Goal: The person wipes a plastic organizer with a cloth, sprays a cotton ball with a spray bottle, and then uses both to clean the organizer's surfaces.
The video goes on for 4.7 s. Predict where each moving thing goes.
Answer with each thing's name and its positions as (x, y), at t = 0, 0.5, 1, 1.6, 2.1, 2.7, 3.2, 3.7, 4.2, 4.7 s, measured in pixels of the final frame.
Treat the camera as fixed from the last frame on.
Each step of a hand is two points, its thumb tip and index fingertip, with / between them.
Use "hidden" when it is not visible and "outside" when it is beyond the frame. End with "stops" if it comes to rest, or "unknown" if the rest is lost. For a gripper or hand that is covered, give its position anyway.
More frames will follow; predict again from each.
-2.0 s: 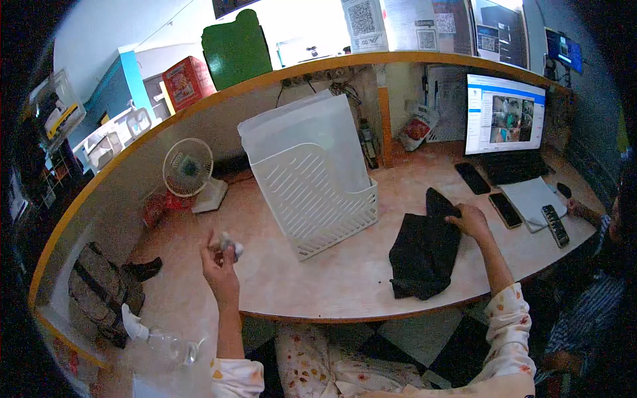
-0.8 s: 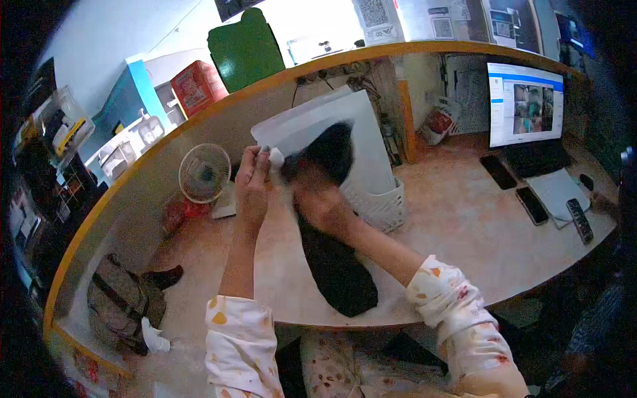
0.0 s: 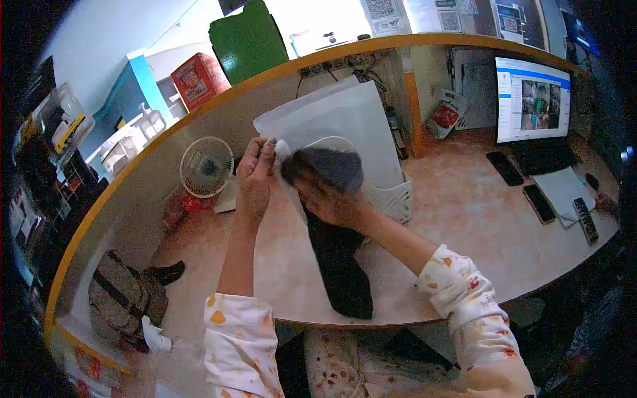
white plastic file organizer with papers: (343, 174) (335, 171) (334, 173) (332, 177) (336, 177) (335, 176) (329, 175) stops
black cloth: (333, 237) (353, 254) (347, 267) (356, 263) (351, 270) (366, 249) (368, 241) (368, 229) (367, 231) (373, 237)
right hand: (302, 198)/(296, 183) (335, 226)/(332, 206) (331, 248)/(322, 236) (354, 229)/(350, 213) (344, 252)/(333, 235) (374, 220)/(385, 193) (376, 195)/(379, 181) (360, 164)/(363, 155) (360, 163)/(362, 155) (364, 177)/(364, 170)

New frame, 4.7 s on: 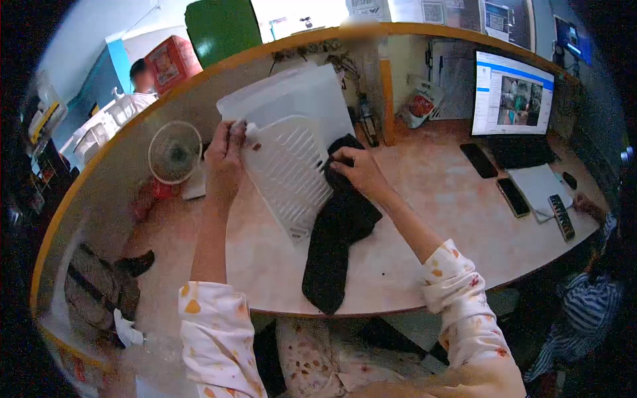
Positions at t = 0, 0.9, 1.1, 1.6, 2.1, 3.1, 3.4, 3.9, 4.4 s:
black cloth: (339, 224) (334, 210) (325, 195) (330, 202) (324, 203) (337, 214) (335, 211) (324, 210) (379, 217)
right hand: (330, 163)/(332, 155) (313, 127)/(315, 123) (273, 126)/(271, 116) (308, 122)/(307, 120) (293, 122)/(292, 117) (297, 235)/(285, 208) (290, 215)/(280, 191) (281, 229)/(268, 214) (360, 222)/(363, 221)

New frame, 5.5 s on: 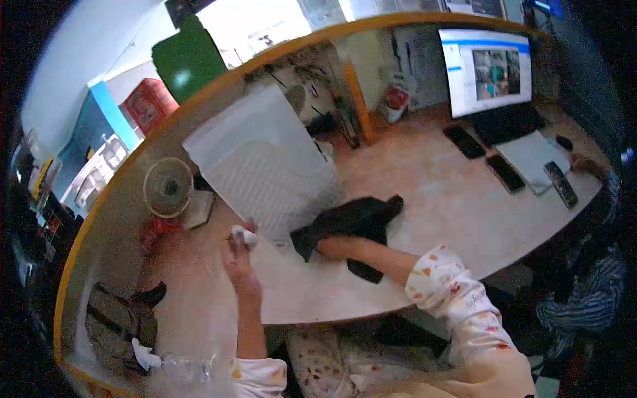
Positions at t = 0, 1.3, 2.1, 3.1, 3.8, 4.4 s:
white plastic file organizer with papers: (271, 177) (267, 181) (267, 181) (247, 195) (297, 186) (293, 189)
black cloth: (353, 226) (363, 225) (367, 223) (248, 231) (325, 223) (355, 228)
cotton ball: (244, 236) (275, 308) (213, 275) (227, 273) (211, 256) (216, 143)
left hand: (238, 237)/(242, 227) (267, 305)/(273, 298) (218, 278)/(210, 270) (229, 279)/(222, 269) (212, 260)/(214, 259) (220, 151)/(223, 148)
right hand: (324, 253)/(319, 247) (360, 170)/(361, 167) (366, 176)/(370, 176) (196, 182)/(208, 166) (274, 117)/(279, 136) (346, 136)/(350, 160)

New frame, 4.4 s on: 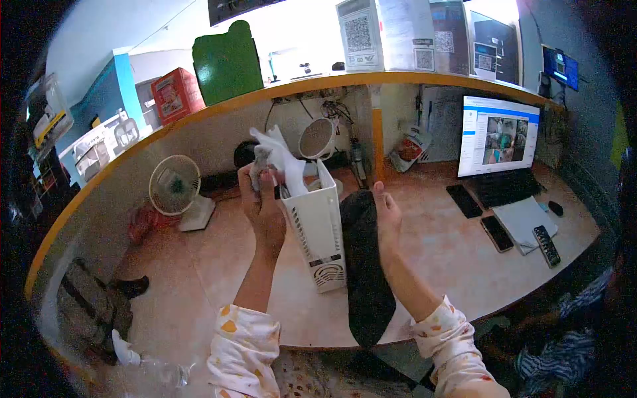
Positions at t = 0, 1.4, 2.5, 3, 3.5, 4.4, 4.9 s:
white plastic file organizer with papers: (315, 221) (321, 226) (325, 222) (317, 226) (312, 216) (298, 222) (298, 216)
black cloth: (366, 267) (372, 280) (379, 277) (381, 276) (378, 293) (376, 282) (378, 278)
cotton ball: (262, 162) (315, 152) (319, 152) (318, 152) (306, 157) (309, 147) (309, 143)
left hand: (264, 171)/(266, 168) (309, 165)/(311, 165) (314, 169)/(314, 165) (314, 170)/(313, 164) (303, 173)/(299, 163) (303, 158)/(303, 156) (306, 157)/(308, 144)
right hand: (375, 184)/(372, 205) (346, 209)/(349, 196) (358, 200)/(360, 186) (342, 208)/(343, 192) (344, 240)/(341, 229) (326, 208)/(329, 195) (331, 207)/(331, 198)

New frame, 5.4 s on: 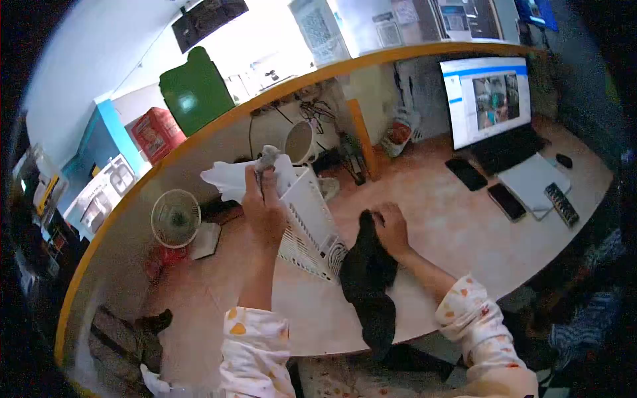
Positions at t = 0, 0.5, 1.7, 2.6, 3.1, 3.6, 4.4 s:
white plastic file organizer with papers: (304, 219) (291, 223) stops
cotton ball: (267, 157) (257, 261) (213, 334) (213, 334) (213, 334) (213, 334) (206, 336)
clear spray bottle with white nozzle: (167, 389) (167, 389) (167, 389) (180, 394) (160, 386) (163, 393) (163, 393)
left hand: (268, 173)/(268, 170) (254, 268)/(246, 262) (179, 371)/(161, 367) (167, 386)/(156, 381) (176, 387)/(152, 382) (188, 396)/(167, 392) (209, 338)/(204, 331)
right hand: (375, 219)/(374, 214) (380, 227)/(381, 223) (379, 226)/(380, 221) (375, 226)/(378, 222) (378, 226)/(379, 220) (543, 275)/(586, 271) (484, 307)/(553, 339)

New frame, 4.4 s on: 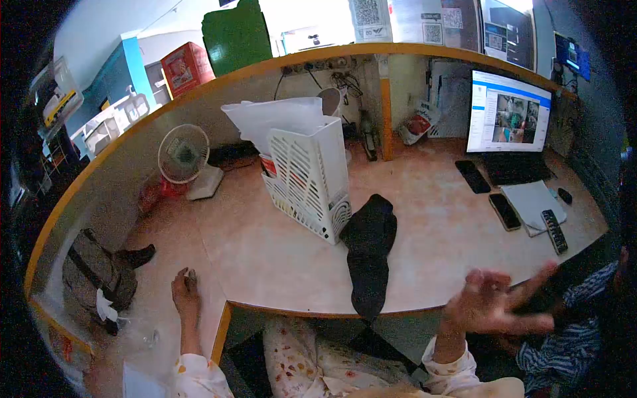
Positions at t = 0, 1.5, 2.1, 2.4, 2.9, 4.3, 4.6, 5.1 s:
cotton ball: (187, 275) (311, 321) (288, 341) (297, 333) (308, 331) (300, 354) (302, 358) (299, 361)
clear spray bottle with white nozzle: (131, 327) (131, 327) (131, 327) (131, 327) (131, 327) outside outside outside
left hand: (190, 278)/(187, 269) (303, 332)/(294, 319) (285, 358)/(278, 341) (269, 365)/(252, 342) (109, 327)/(86, 324) outside/(286, 380) (299, 394)/(292, 376) (303, 389)/(296, 375)
right hand: (486, 270)/(547, 312) (316, 321)/(319, 305) (300, 348)/(295, 336) (306, 342)/(304, 332) (318, 339)/(310, 332) (310, 352)/(305, 350) (312, 357)/(306, 353) (305, 360)/(299, 356)

